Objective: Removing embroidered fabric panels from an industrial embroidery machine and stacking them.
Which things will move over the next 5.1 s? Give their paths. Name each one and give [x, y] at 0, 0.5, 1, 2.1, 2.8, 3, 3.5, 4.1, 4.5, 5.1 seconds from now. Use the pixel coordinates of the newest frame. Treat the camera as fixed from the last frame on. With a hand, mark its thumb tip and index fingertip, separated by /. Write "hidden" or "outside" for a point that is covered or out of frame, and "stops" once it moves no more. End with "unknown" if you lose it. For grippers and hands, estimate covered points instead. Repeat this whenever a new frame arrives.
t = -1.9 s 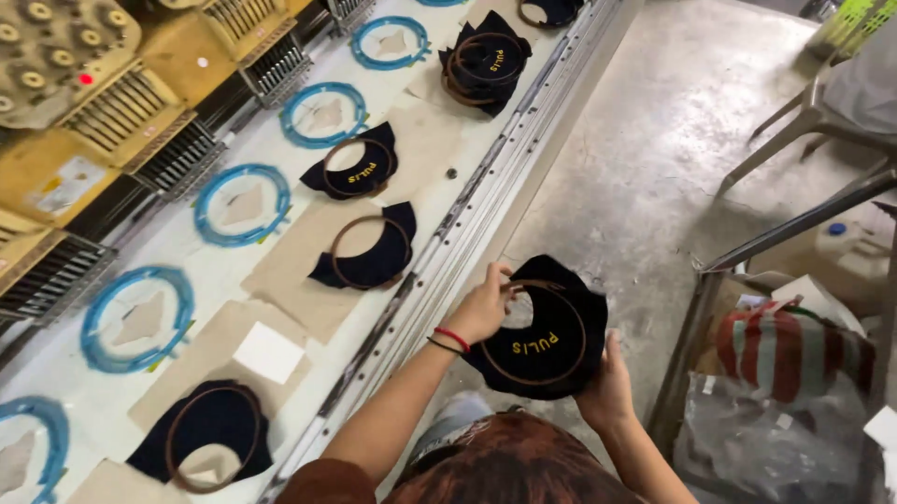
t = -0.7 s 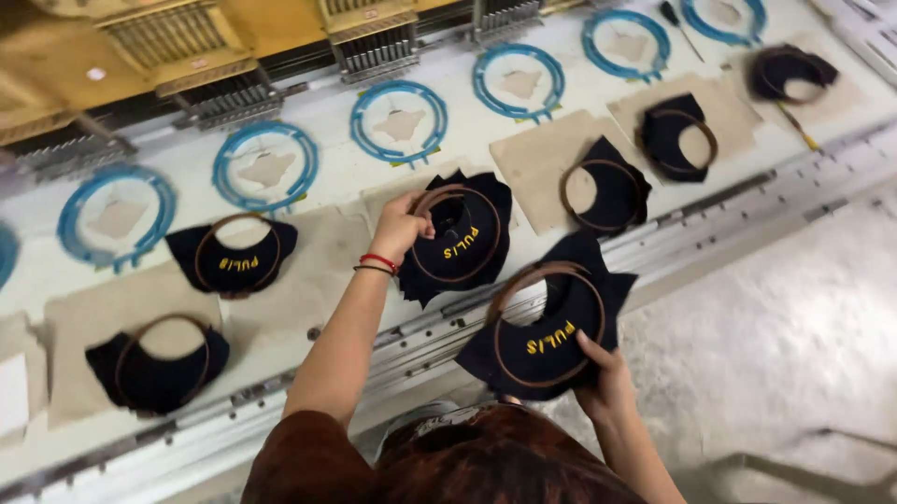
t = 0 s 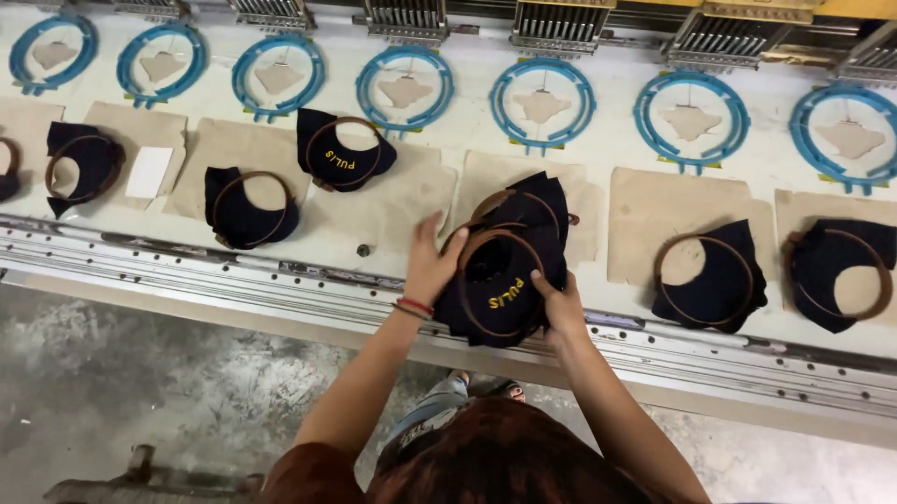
stack of navy embroidered fabric panels: [499, 283] [476, 272] [430, 305] [490, 323] [382, 264] [372, 276] stops
bunch of brown hoops: [499, 280] [473, 265] [437, 302] [488, 282] [614, 306] [690, 336] [702, 475] [618, 383] [610, 389] outside
pile of hooped navy PULIS panels: [530, 210] [530, 210] [530, 210] [530, 210] [530, 210] [530, 210] [517, 236] [565, 306] [560, 273] [563, 392]
hooped navy PULIS panel: [343, 150] [343, 150] [343, 150] [343, 150] [343, 150] [343, 150] [343, 150] [343, 150] [366, 165] [548, 375]
left hand: [467, 229]/[440, 214] [513, 278]/[477, 249] [445, 324]/[463, 322] [543, 348]/[502, 352] [364, 239]/[341, 259] [405, 225]/[389, 211] [483, 211]/[483, 192] [445, 159]/[459, 134] [357, 121]/[348, 119] [557, 318]/[551, 307]
right hand: [532, 266]/[554, 264] [499, 268]/[539, 260] [438, 337]/[453, 267] [541, 320]/[531, 287] [652, 303]/[639, 280] [741, 383]/[750, 317] outside/[827, 487] [586, 327]/[590, 307] [587, 274]/[594, 267] [592, 402]/[614, 382]

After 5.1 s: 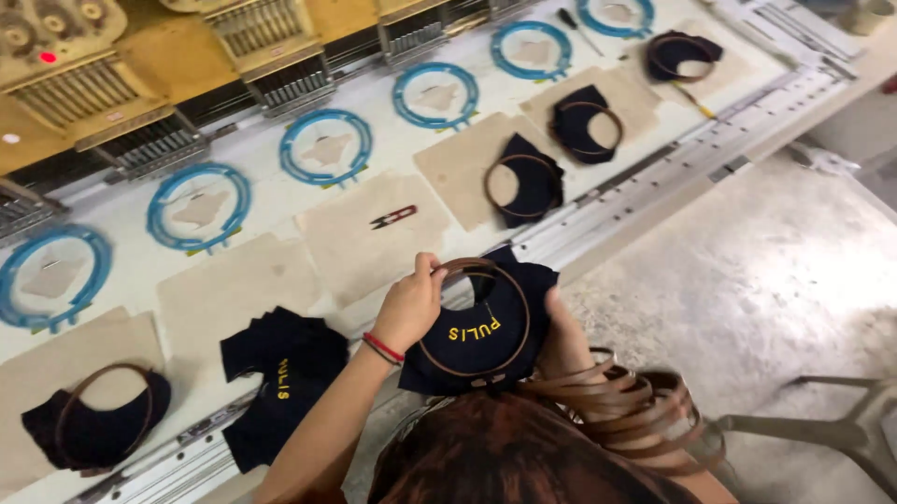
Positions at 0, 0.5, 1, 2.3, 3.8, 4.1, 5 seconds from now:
stack of navy embroidered fabric panels: [285, 381] [285, 381] [285, 381] [290, 370] [874, 318] outside outside
bunch of brown hoops: [631, 410] [673, 496] [622, 479] [494, 492] outside outside hidden
pile of hooped navy PULIS panels: [491, 322] [531, 424] [485, 457] hidden hidden hidden hidden
hooped navy PULIS panel: [474, 322] [529, 427] [483, 463] hidden hidden hidden hidden
left hand: [445, 275]/[436, 272] [554, 415]/[512, 384] [506, 454]/[467, 452] [299, 365]/[265, 377] [870, 281]/[871, 293] outside outside
right hand: [515, 313]/[523, 292] [548, 437]/[544, 385] [523, 453]/[499, 397] [474, 395]/[472, 351] outside outside unknown

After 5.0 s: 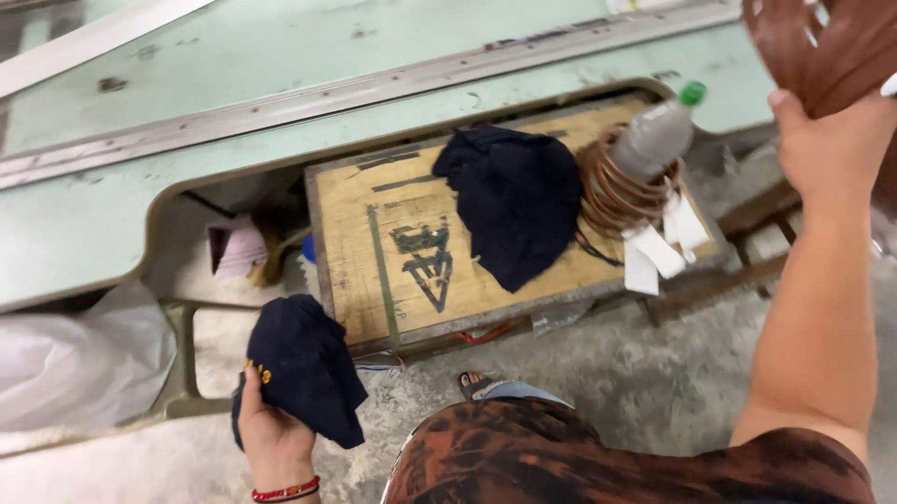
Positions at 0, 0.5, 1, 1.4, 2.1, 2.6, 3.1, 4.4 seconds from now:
stack of navy embroidered fabric panels: [301, 368] [291, 387] [234, 396] [135, 489] outside outside outside hidden
left hand: [253, 370]/[265, 350] [252, 380]/[276, 370] [192, 393]/[223, 381] [97, 492]/[125, 478] outside outside outside outside

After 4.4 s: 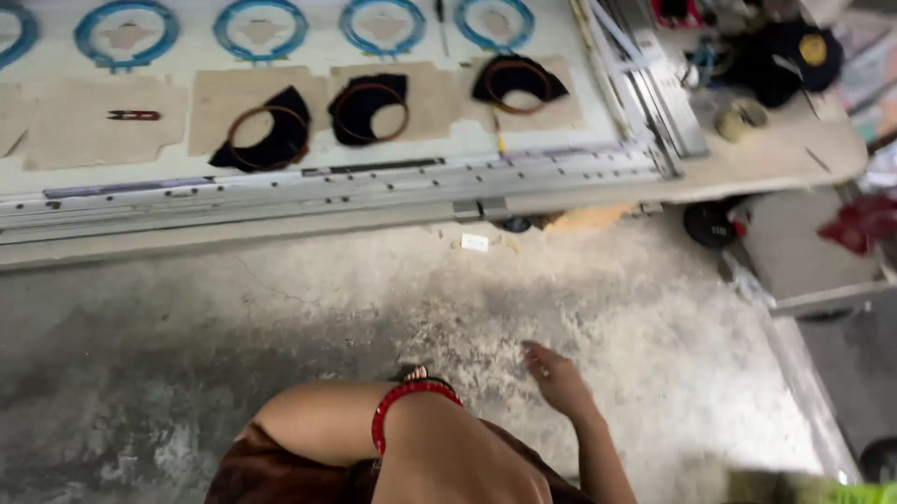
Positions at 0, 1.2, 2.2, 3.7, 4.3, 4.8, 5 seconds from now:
hooped plain navy panel: [517, 83] [517, 83] [517, 68] [496, 42] [503, 37] stops
hooped plain navy panel: [370, 109] [370, 109] [370, 109] [370, 109] [378, 120] [370, 76] [378, 64]
left hand: outside [580, 153]/[576, 159] [516, 9]/outside [481, 58]/[467, 17] [377, 111]/[365, 100] [360, 116]/[354, 114] [361, 98]/[356, 106]
right hand: [531, 362]/[523, 344] [573, 78]/[564, 67] [521, 36]/[519, 25] [513, 16]/outside [424, 133]/[433, 151] [388, 71]/[420, 77] [405, 63]/[429, 38]

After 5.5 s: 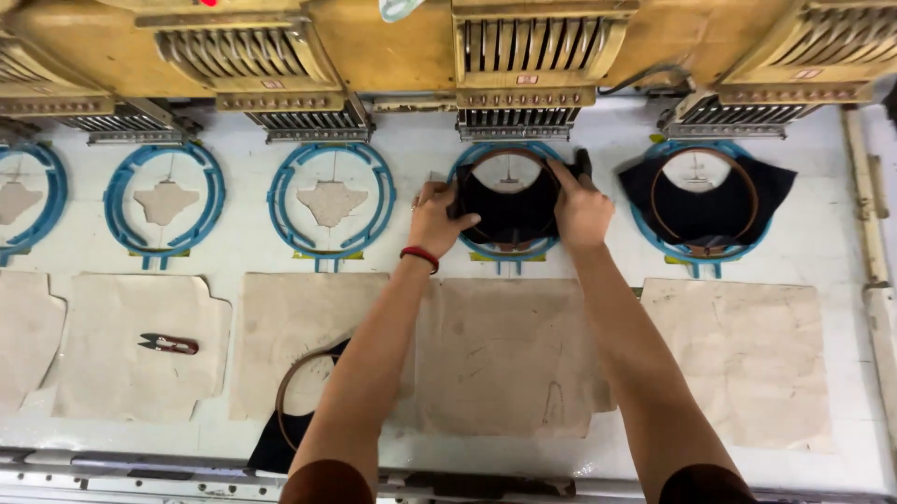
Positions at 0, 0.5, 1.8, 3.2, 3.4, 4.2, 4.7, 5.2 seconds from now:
hooped plain navy panel: [301, 406] [301, 406] [296, 415] [337, 198] [340, 201] [328, 201] stops
hooped plain navy panel: hidden hidden outside outside outside outside outside [28, 332]
left hand: [477, 217]/[458, 178] [474, 221]/[447, 170] [234, 454]/[246, 403] [311, 223]/[291, 166] [316, 222]/[308, 162] outside outside [24, 315]/[39, 291]
right hand: [570, 185]/[549, 161] [556, 191]/[547, 171] [320, 410]/[342, 379] [372, 185]/[365, 155] [372, 190]/[357, 161] [244, 350]/[242, 335] outside/[43, 352] [63, 293]/[75, 279]

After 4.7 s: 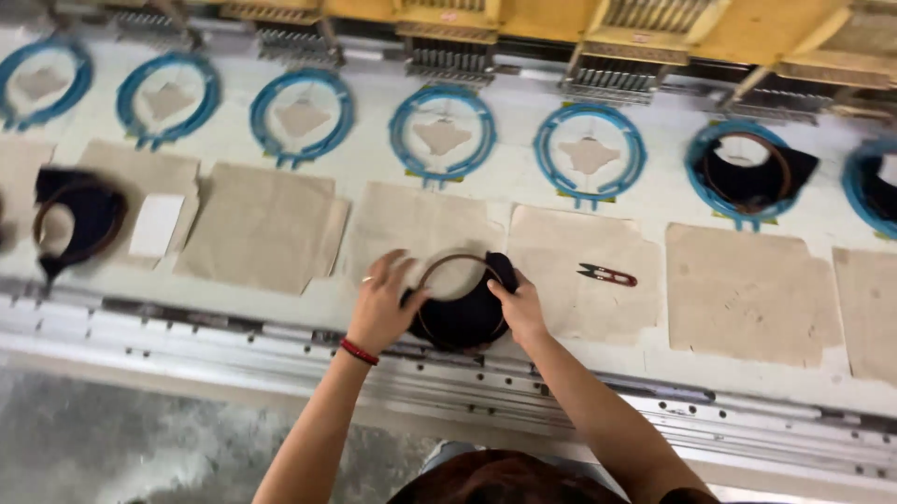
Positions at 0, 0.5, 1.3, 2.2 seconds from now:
hooped plain navy panel: [461, 301] [539, 235] [587, 147] [623, 152]
left hand: [436, 292]/[417, 262] [498, 225]/[490, 209] [547, 152]/[557, 129] [527, 281]/[535, 268]
right hand: [484, 277]/[500, 261] [581, 205]/[581, 196] [619, 161]/[629, 131] [839, 444]/[836, 429]

